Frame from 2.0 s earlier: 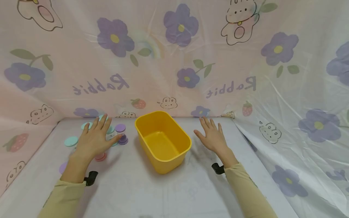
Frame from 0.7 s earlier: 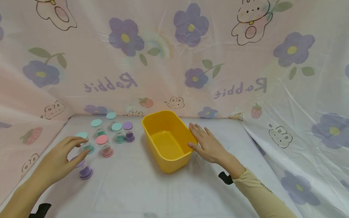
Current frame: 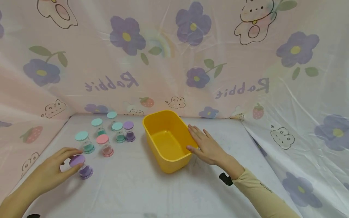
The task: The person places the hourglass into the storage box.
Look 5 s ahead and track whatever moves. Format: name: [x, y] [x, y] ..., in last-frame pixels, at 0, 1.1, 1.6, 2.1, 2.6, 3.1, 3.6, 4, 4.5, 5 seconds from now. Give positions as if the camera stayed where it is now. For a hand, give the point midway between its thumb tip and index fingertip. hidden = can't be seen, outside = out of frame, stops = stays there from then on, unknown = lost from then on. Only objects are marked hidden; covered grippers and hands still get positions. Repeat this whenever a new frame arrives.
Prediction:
purple hourglass: [82, 167] [82, 167] [87, 162] [104, 151] [125, 134] [142, 121] [157, 117] [163, 122] [164, 127] [166, 129]
left hand: [83, 160] [81, 161] [86, 156] [103, 144] [124, 127] [143, 112] [160, 110] [166, 116] [167, 123] [170, 125]

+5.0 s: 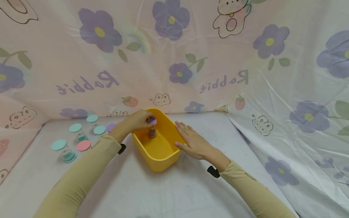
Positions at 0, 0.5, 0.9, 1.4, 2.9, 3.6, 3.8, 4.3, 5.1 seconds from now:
pink hourglass: [86, 148] [86, 148] [86, 148] [86, 148] [86, 148] [86, 154] [86, 154] [88, 154] [97, 147]
left hand: [155, 123] [155, 123] [155, 123] [152, 116] [87, 139] [87, 146] [87, 147] [88, 148] [99, 139]

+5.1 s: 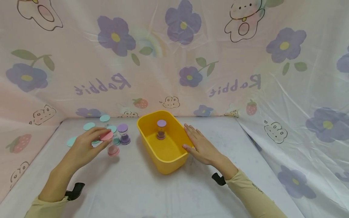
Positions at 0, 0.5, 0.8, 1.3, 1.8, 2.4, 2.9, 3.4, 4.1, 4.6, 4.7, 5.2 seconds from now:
pink hourglass: [110, 144] [123, 134] [132, 129] [146, 125] [159, 126] [166, 130] [167, 134] stops
left hand: [111, 138] [123, 127] [133, 124] [148, 119] [162, 120] [170, 125] [172, 128] [172, 131] [171, 131] [169, 125] [166, 123] [147, 117]

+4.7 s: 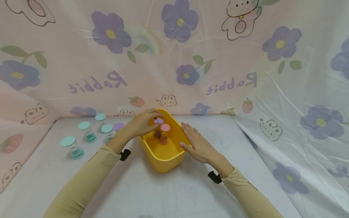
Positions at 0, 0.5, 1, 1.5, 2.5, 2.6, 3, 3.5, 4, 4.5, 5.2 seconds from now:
teal hourglass: [73, 148] [73, 148] [73, 148] [73, 148] [73, 148] [72, 148] [72, 149] [73, 149] [78, 146] [90, 141] [113, 128]
left hand: [163, 121] [144, 116] [116, 120] [87, 127] [73, 139] [73, 140] [72, 142] [72, 143] [77, 139] [90, 133] [114, 119]

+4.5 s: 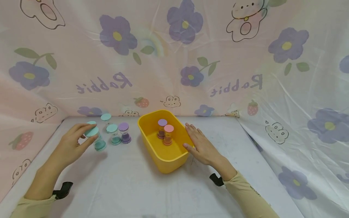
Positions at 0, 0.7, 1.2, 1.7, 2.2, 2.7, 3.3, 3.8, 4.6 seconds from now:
teal hourglass: [96, 139] [119, 127] [140, 122] [160, 127] [169, 133] [174, 138] [176, 142] stops
left hand: [96, 133] [119, 119] [141, 115] [164, 120] [175, 129] [179, 135] [181, 139] [180, 139] [172, 130]

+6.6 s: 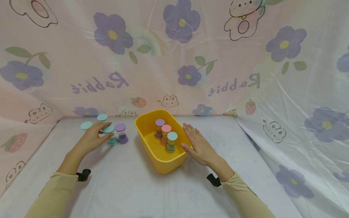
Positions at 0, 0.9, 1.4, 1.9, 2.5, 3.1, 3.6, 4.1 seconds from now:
teal hourglass: [111, 135] [108, 138] [111, 136] [122, 132] [146, 128] [165, 139] [170, 147] [171, 151]
left hand: [112, 129] [109, 131] [113, 129] [124, 124] [150, 121] [171, 135] [175, 144] [176, 149]

